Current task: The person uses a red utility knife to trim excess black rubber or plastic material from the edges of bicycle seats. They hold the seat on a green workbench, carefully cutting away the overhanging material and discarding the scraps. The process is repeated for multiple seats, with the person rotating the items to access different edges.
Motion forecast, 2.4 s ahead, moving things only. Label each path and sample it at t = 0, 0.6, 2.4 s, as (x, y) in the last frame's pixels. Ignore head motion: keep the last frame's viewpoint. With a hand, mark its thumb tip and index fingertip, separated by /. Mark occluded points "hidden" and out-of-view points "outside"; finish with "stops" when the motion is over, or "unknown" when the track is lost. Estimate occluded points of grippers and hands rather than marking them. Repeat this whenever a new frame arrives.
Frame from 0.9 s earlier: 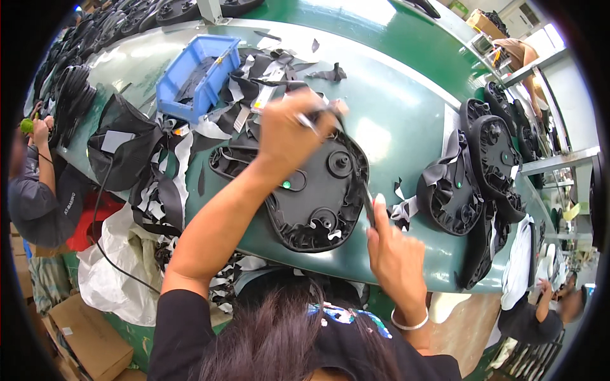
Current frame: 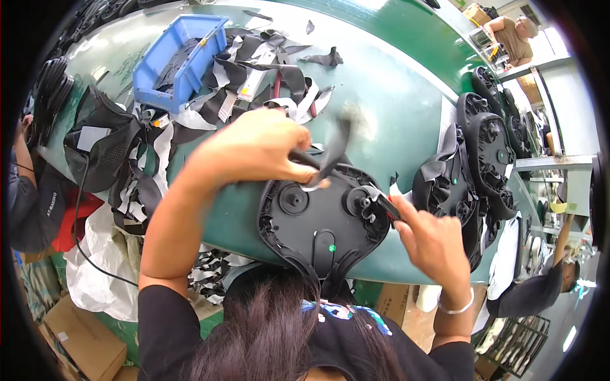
red utility knife: (388, 207) (381, 245) (434, 62)
black bicycle seat: (322, 221) (324, 234) (415, 38)
black strip of excess seat cover: (334, 154) (337, 142) (337, 143)
left hand: (289, 141)/(281, 138) outside/(210, 46) (337, 94)/(336, 101)
right hand: (399, 227)/(394, 192) (378, 267)/(389, 234) (431, 56)/(432, 56)

